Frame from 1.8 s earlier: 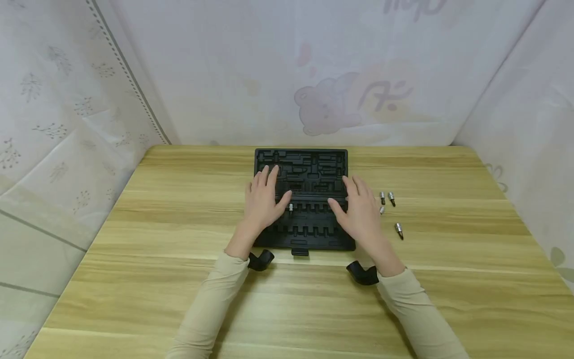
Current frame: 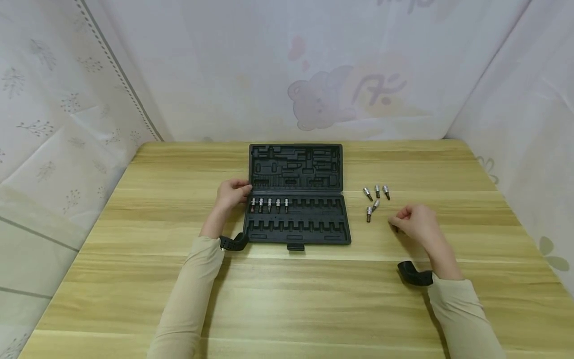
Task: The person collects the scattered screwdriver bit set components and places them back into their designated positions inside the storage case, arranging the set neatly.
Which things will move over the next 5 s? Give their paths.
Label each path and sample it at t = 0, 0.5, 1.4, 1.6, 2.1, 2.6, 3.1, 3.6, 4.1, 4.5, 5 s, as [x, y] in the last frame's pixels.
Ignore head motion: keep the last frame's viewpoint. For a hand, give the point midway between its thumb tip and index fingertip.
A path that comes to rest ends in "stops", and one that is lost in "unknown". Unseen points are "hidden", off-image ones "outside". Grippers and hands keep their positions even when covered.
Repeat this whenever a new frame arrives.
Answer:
silver and black socket bit: [394, 226] [392, 222] [366, 211] [358, 209] [338, 204] [325, 204] [315, 203] [304, 203] [296, 202] stops
right hand: [405, 222] [405, 226] [379, 215] [371, 212] [352, 208] [338, 207] [328, 206] [316, 206] [308, 205] stops

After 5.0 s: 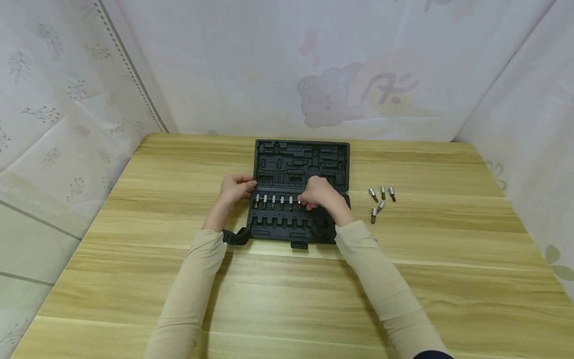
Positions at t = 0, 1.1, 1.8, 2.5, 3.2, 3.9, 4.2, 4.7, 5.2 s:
right hand: [312, 203] [313, 200] [312, 201] [325, 194] [353, 190] [378, 196] [388, 201] [395, 210] [393, 211]

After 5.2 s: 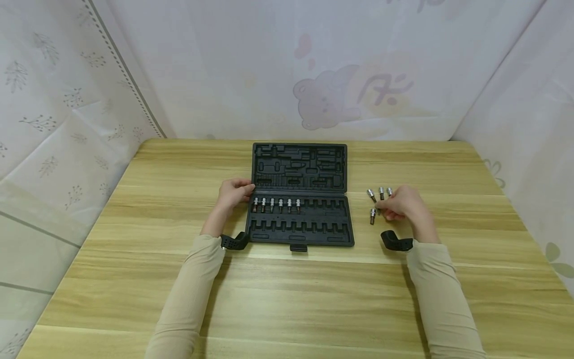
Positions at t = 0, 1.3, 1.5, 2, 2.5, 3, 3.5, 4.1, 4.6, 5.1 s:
silver and black socket bit: [378, 209] [374, 200] [369, 199] [348, 196] [329, 198] [313, 201] [308, 204] stops
right hand: [392, 211] [386, 202] [382, 202] [361, 199] [342, 201] [325, 202] [319, 205] [319, 204] [321, 205] [332, 202]

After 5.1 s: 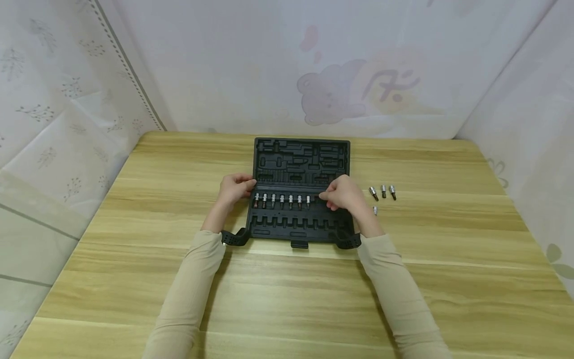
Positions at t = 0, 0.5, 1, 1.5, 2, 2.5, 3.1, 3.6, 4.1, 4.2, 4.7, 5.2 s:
silver and black socket bit: [375, 211] [375, 211] [375, 211] [375, 211] [375, 211] [375, 216] [367, 213] [354, 206] [335, 205] [332, 205] [320, 203] [317, 203]
right hand: [334, 199] [356, 198] [373, 199] [384, 205] [388, 214] [387, 217] [381, 213] [365, 205] [346, 204] [343, 204] [331, 202] [327, 203]

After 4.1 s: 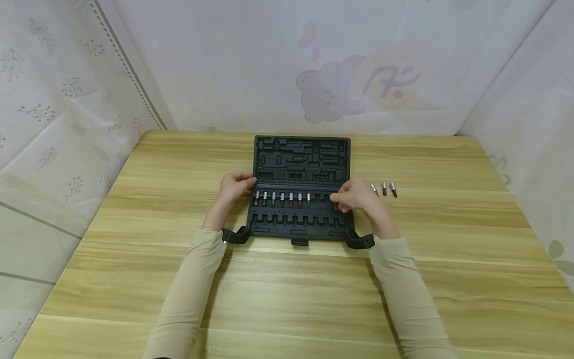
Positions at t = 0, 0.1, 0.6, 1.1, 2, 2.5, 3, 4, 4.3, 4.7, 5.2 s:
silver and black socket bit: [335, 202] [332, 202] [320, 201] stops
right hand: [346, 202] [343, 201] [331, 200] [327, 201] [330, 200] [332, 197] [332, 189] [332, 191] [341, 190] [353, 188] [369, 185]

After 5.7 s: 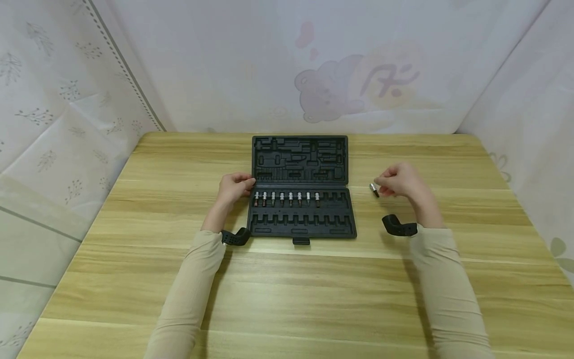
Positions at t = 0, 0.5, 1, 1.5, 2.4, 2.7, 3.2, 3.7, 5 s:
silver and black socket bit: [393, 188] [393, 188] [394, 189] [394, 192] [378, 194] [370, 195] [351, 194] [330, 195] [325, 197]
right hand: [388, 182] [402, 184] [405, 189] [406, 192] [388, 192] [382, 195] [362, 192] [342, 193] [339, 194]

